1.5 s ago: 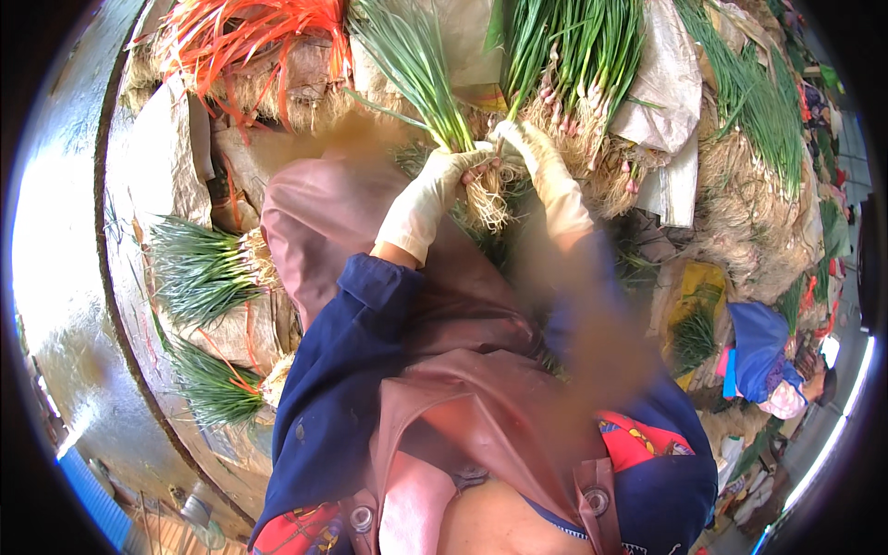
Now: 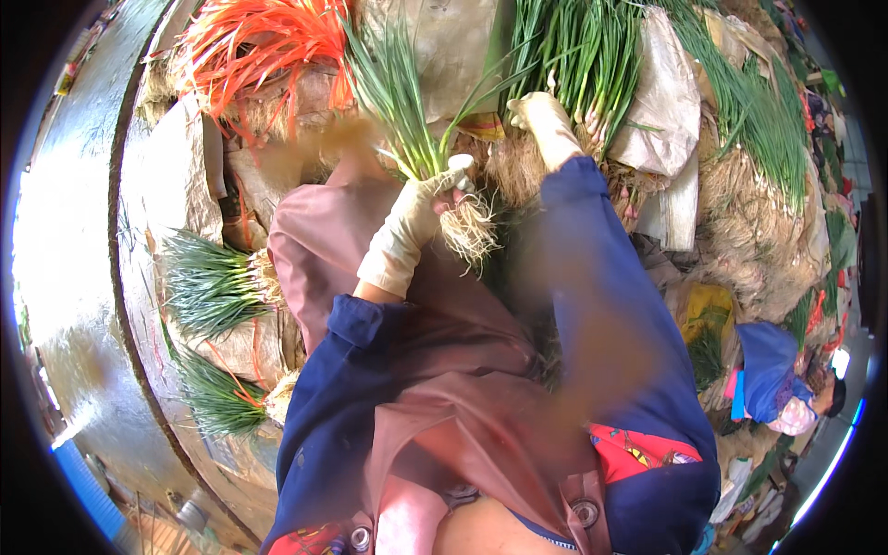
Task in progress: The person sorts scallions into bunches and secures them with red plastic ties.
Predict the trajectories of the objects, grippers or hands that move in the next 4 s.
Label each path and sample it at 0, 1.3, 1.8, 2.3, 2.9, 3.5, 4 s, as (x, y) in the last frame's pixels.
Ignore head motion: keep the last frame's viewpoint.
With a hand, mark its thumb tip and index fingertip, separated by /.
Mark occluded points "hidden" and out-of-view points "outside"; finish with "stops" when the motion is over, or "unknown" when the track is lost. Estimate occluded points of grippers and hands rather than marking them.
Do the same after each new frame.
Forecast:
bunch of scallions: (419, 146) (430, 148) (442, 141) (451, 150) (461, 151) (457, 140) (469, 144)
left hand: (456, 171)/(466, 161) (469, 163)/(472, 162) (470, 163)/(484, 152) (491, 175)/(495, 173) (485, 184)/(494, 183) (490, 175)/(501, 164) (498, 172)/(507, 163)
right hand: (509, 101)/(521, 117) (523, 110)/(532, 127) (546, 94)/(551, 105) (510, 169)/(500, 172) (494, 158)/(507, 161) (554, 141)/(553, 145) (538, 181)/(528, 180)

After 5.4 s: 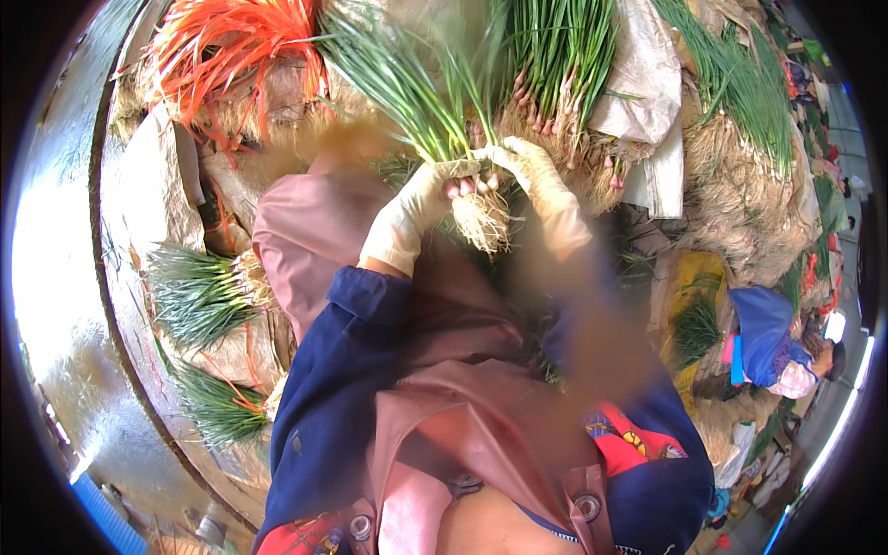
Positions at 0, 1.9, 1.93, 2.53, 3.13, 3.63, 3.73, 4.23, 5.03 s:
bunch of scallions: (447, 136) (467, 109) (471, 112) (424, 119) (399, 225) (128, 257) (136, 264) (204, 308) (218, 299)
left hand: (474, 162)/(480, 162) (493, 162)/(500, 160) (488, 164)/(495, 162) (452, 153)/(464, 149) (467, 280)/(476, 270) (173, 298)/(177, 289) (166, 291)/(171, 285) (214, 315)/(206, 306) (229, 303)/(228, 307)
right hand: (494, 143)/(490, 144) (498, 108)/(486, 115) (498, 110)/(487, 113) (496, 111)/(480, 112) (595, 64)/(600, 51) (135, 212)/(149, 218) (142, 237)/(152, 239) (210, 294)/(214, 287) (227, 288)/(229, 283)

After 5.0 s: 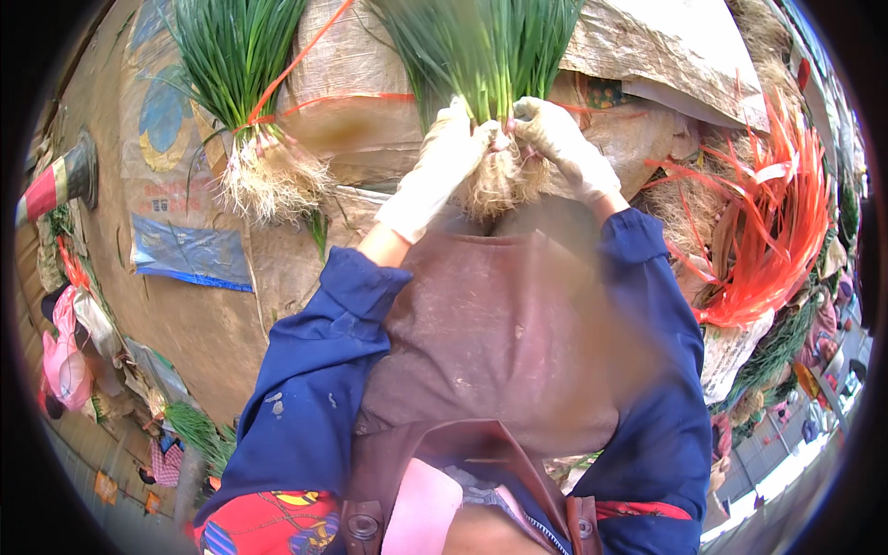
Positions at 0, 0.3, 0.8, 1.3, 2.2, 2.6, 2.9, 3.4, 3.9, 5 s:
red plastic tie: (388, 97) (388, 97) (388, 97) (388, 97) (388, 97) (388, 97) (557, 126) (550, 125) (411, 117) (449, 79)
left hand: (485, 122)/(468, 100) (500, 124)/(455, 94) (499, 122)/(453, 94) (526, 124)/(450, 78) (451, 115)/(446, 112) (378, 111)/(395, 124) (366, 129)/(379, 131) (359, 110)/(373, 119) (445, 130)/(444, 125) (393, 150)/(350, 89)
right hand: (513, 126)/(516, 125) (540, 140)/(535, 122) (516, 134)/(517, 132) (529, 128)/(526, 129) (485, 157)/(511, 119) (600, 115)/(590, 136) (606, 141)/(595, 137) (625, 142)/(609, 131) (565, 131)/(546, 119) (469, 76)/(458, 113)

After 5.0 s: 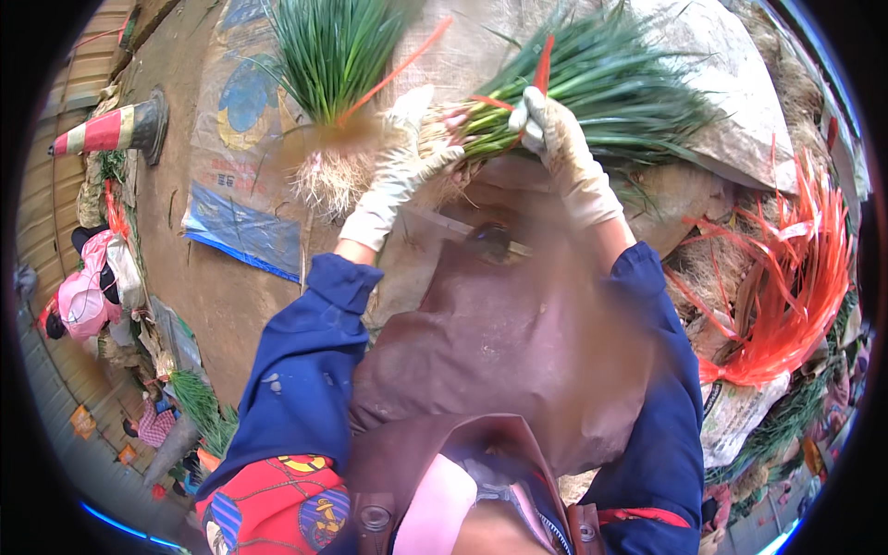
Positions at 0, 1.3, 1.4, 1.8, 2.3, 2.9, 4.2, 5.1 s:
red plastic tie: (511, 105) (505, 122) (504, 123) (496, 124) (491, 139) (493, 141) (490, 146) (480, 140)
left hand: (458, 147)/(431, 91) (469, 143)/(466, 113) (481, 150)/(471, 113) (488, 152)/(480, 112) (505, 162)/(506, 163) (460, 121)/(473, 121) (475, 115)/(479, 123) (477, 106)/(486, 99)
right hand: (528, 93)/(516, 122) (523, 122)/(513, 146) (516, 123)/(506, 146) (495, 142)/(488, 153) (507, 149)/(504, 156) (550, 126)/(533, 129) (482, 120)/(478, 117) (497, 156)/(488, 159)

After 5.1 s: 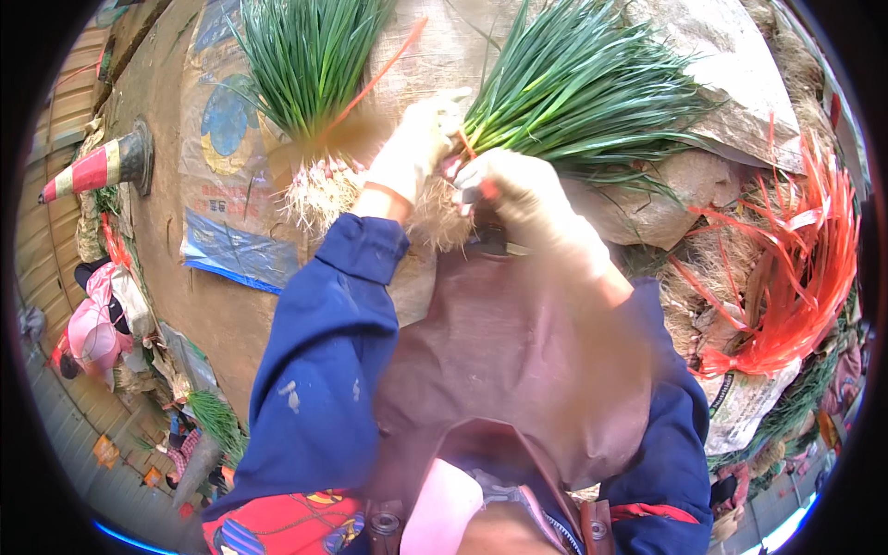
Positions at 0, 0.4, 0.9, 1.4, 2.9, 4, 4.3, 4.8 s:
bunch of scallions: (524, 122) (528, 132) (532, 136) (538, 130) (508, 109) (499, 89) (507, 98) (524, 103)
red plastic tie: (469, 148) (484, 160) (498, 162) (494, 144) (429, 156) (449, 148) (465, 152) (509, 167)
left hand: (463, 110)/(472, 101) (490, 166)/(494, 136) (492, 171)/(502, 161) (491, 158)/(497, 167) (447, 135)/(438, 106) (439, 124)/(434, 96) (439, 126)/(435, 101) (455, 103)/(450, 97)
right hand: (487, 171)/(477, 174) (525, 118)/(502, 127) (542, 112)/(522, 138) (481, 148)/(478, 143) (471, 216)/(465, 213) (463, 249)/(493, 258) (476, 264)/(500, 269) (481, 225)/(507, 258)

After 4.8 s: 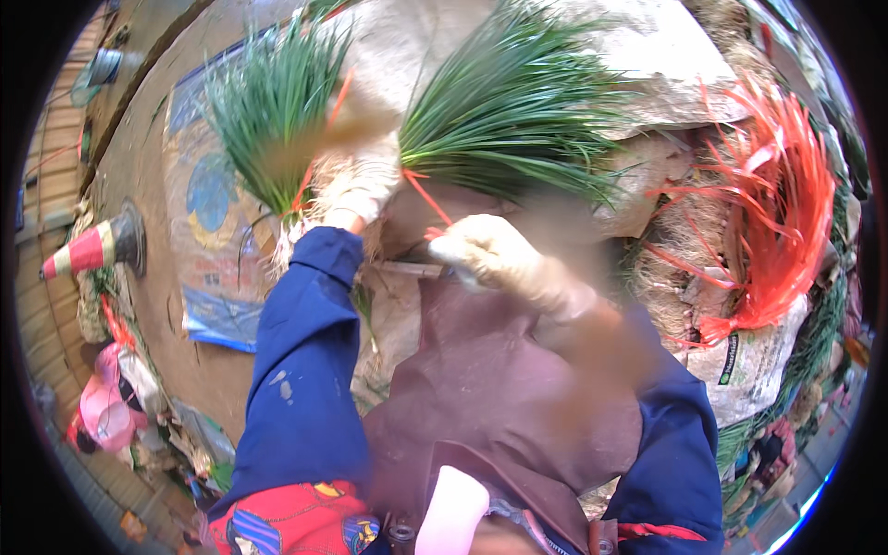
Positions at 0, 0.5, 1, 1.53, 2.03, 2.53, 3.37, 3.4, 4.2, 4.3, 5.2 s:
bunch of scallions: (461, 136) (449, 117) (448, 131) (428, 135) (351, 142) (344, 133) (390, 150) stops
red plastic tie: (422, 190) (419, 171) (433, 188) (412, 195) (392, 179) (374, 182) (417, 199) stops
bundle of red plastic ties: (780, 215) (780, 215) (780, 215) (780, 215) (780, 215) (780, 215) (773, 258) (774, 259) (787, 274) (786, 275) (780, 269)
left hand: (406, 151)/(401, 146) (421, 178)/(394, 147) (417, 174)/(400, 167) (415, 197)/(396, 189) (372, 177)/(345, 194) (360, 180)/(336, 177) (683, 342)/(687, 313) (688, 348)/(693, 314) (747, 330)/(736, 314) (744, 328)/(734, 315) (709, 351)/(699, 358)
right hand: (429, 248)/(460, 273) (422, 222)/(453, 251) (476, 289)/(499, 294) (571, 256)/(554, 256) (563, 285)/(555, 279) (629, 313)/(634, 298) (732, 303)/(733, 319) (736, 301)/(735, 314) (766, 313)/(757, 302) (766, 313)/(758, 303) (763, 301)/(761, 292)

